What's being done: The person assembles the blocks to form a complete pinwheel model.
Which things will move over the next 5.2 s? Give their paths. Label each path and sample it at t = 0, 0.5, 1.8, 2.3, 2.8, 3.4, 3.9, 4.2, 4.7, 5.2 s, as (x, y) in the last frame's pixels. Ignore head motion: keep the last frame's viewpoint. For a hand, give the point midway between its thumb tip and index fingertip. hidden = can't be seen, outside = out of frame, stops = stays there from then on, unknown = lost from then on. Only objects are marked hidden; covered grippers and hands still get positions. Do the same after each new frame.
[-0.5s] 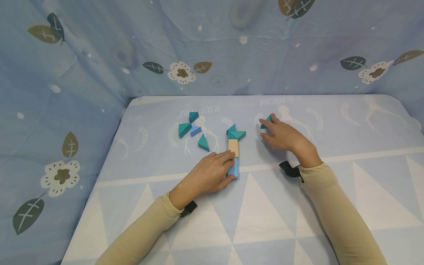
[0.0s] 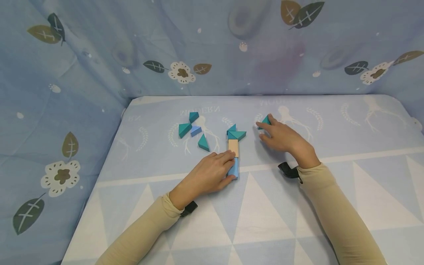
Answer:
large teal triangle block: (266, 122) (264, 121) hidden (256, 120) (254, 120) (250, 119) (249, 119) (248, 119) (247, 118) (243, 117)

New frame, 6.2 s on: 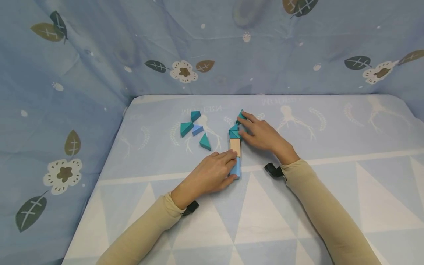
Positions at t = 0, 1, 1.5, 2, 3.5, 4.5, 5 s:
large teal triangle block: (240, 116) (233, 120) stops
left hand: (235, 169) (235, 169) (235, 170) (234, 170) (235, 170) (232, 163) (209, 129)
right hand: (237, 125) (230, 129) (229, 131) (228, 133) (231, 133) (232, 132) (237, 140)

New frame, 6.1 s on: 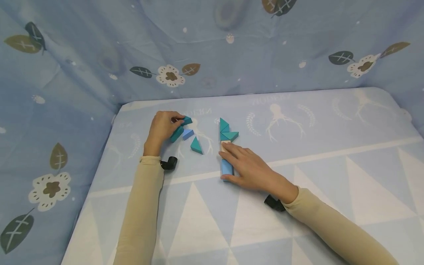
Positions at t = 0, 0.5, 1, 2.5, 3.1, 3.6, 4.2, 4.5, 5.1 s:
small teal triangle block: (187, 121) (189, 122) (192, 122) (206, 126) (211, 127) (214, 128) (217, 129) stops
left hand: (182, 119) (184, 121) (186, 122) (202, 126) (205, 127) (209, 129) (212, 130) stops

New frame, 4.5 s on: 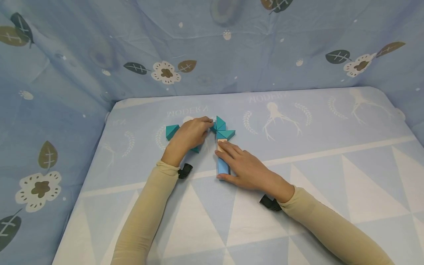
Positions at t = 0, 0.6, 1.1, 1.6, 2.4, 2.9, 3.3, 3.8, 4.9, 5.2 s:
small blue triangle block: (183, 132) (183, 132) (183, 132) (183, 132) (183, 132) (183, 131) (183, 133) (178, 140) stops
left hand: (209, 128) (210, 128) (210, 128) (198, 124) (171, 121) (178, 126) (181, 133) (176, 137) (168, 129) (167, 131)

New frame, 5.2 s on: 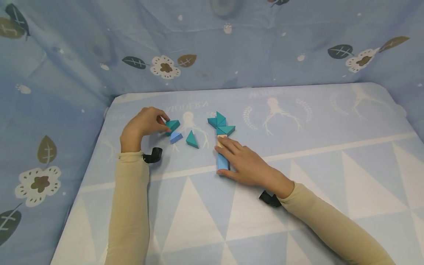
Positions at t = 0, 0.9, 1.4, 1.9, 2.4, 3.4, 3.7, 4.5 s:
large teal triangle block: (172, 126) (177, 124) (180, 124) (184, 125) (187, 125) (193, 126) (196, 126) (204, 126)
left hand: (167, 126) (171, 124) (174, 124) (177, 125) (181, 125) (187, 126) (191, 126) (199, 125)

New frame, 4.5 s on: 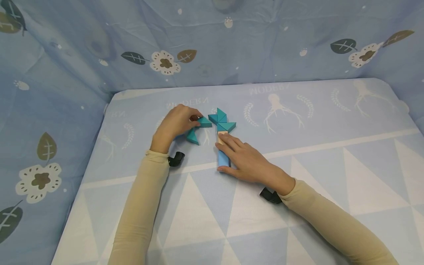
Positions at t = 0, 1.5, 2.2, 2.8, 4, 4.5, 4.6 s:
small blue triangle block: (176, 134) (176, 134) (176, 134) (181, 133) (173, 138) (185, 135) (187, 134)
large teal triangle block: (192, 137) (192, 137) (192, 137) (193, 137) (188, 152) stops
left hand: (199, 122) (205, 122) (194, 117) (190, 134) (168, 139) (178, 137) (180, 136)

